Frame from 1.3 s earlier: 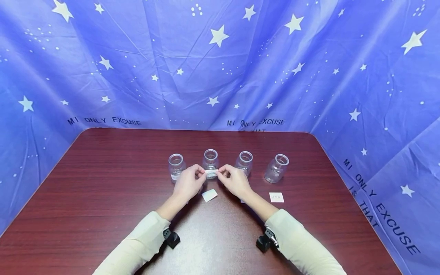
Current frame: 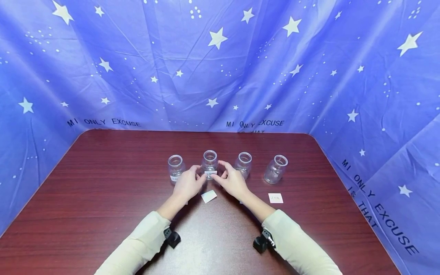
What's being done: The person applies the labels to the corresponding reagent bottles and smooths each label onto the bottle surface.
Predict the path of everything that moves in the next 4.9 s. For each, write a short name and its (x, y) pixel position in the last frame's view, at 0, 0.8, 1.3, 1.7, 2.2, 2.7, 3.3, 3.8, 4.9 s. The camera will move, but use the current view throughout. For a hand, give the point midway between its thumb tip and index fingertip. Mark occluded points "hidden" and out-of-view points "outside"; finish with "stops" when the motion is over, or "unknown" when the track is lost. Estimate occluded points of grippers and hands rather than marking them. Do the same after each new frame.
left hand: (206, 172) (206, 172) (206, 172) (206, 171) (205, 170) (205, 172) (221, 187) (236, 194) (244, 201)
right hand: (218, 169) (220, 167) (219, 170) (220, 169) (220, 168) (222, 169) (230, 178) (244, 188) (256, 202)

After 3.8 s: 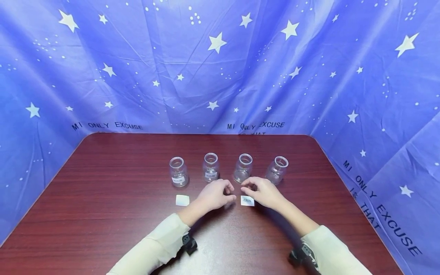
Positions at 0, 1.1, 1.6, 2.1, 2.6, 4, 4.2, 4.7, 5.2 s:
white handwritten label: (247, 201) (248, 200) (247, 201) (248, 197) (248, 194) (245, 188) stops
left hand: (237, 195) (245, 202) (245, 203) (244, 199) (244, 199) (241, 195) (241, 195) (245, 196) (246, 197)
right hand: (245, 189) (256, 204) (257, 204) (257, 201) (257, 198) (256, 193) (255, 192) (249, 195) (248, 195)

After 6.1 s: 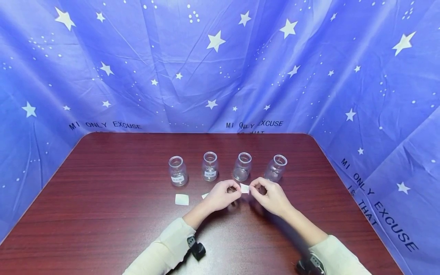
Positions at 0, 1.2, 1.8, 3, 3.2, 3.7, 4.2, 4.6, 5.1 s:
white handwritten label: (245, 188) (254, 181) (257, 179) (258, 179) (258, 179) (257, 180) (254, 181) (252, 182) (247, 183)
label backing paper: hidden (245, 185) (246, 186) (244, 196) stops
left hand: (243, 194) (242, 192) (242, 193) (239, 202) (238, 202) (238, 202) (241, 197) (244, 191) (246, 185)
right hand: (255, 190) (265, 182) (270, 181) (271, 181) (271, 182) (270, 182) (266, 183) (263, 184) (258, 184)

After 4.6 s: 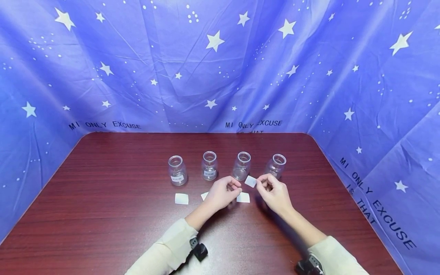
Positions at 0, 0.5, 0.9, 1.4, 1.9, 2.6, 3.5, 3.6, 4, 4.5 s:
left hand: (244, 190) (245, 184) (246, 182) (244, 181) stops
right hand: (262, 183) (257, 183) (255, 186) (252, 188) (250, 188) (255, 185) stops

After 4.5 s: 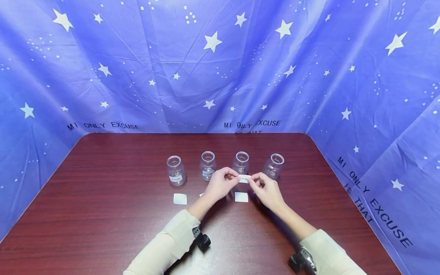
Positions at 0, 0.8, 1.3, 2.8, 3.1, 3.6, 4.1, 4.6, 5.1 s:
left hand: (241, 179) (240, 175) (239, 175) (236, 170) stops
right hand: (253, 182) (251, 178) (251, 177) (249, 170) stops

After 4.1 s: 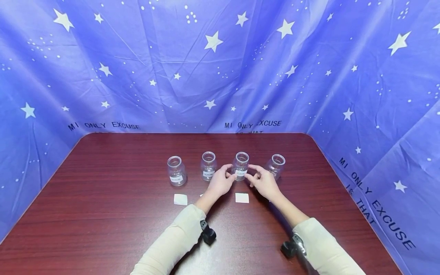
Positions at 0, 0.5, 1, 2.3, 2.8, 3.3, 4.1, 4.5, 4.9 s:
left hand: (237, 170) (238, 168) (238, 169) (251, 188) (267, 197) (272, 199) stops
right hand: (250, 171) (251, 169) (251, 169) (273, 188) (283, 196) stops

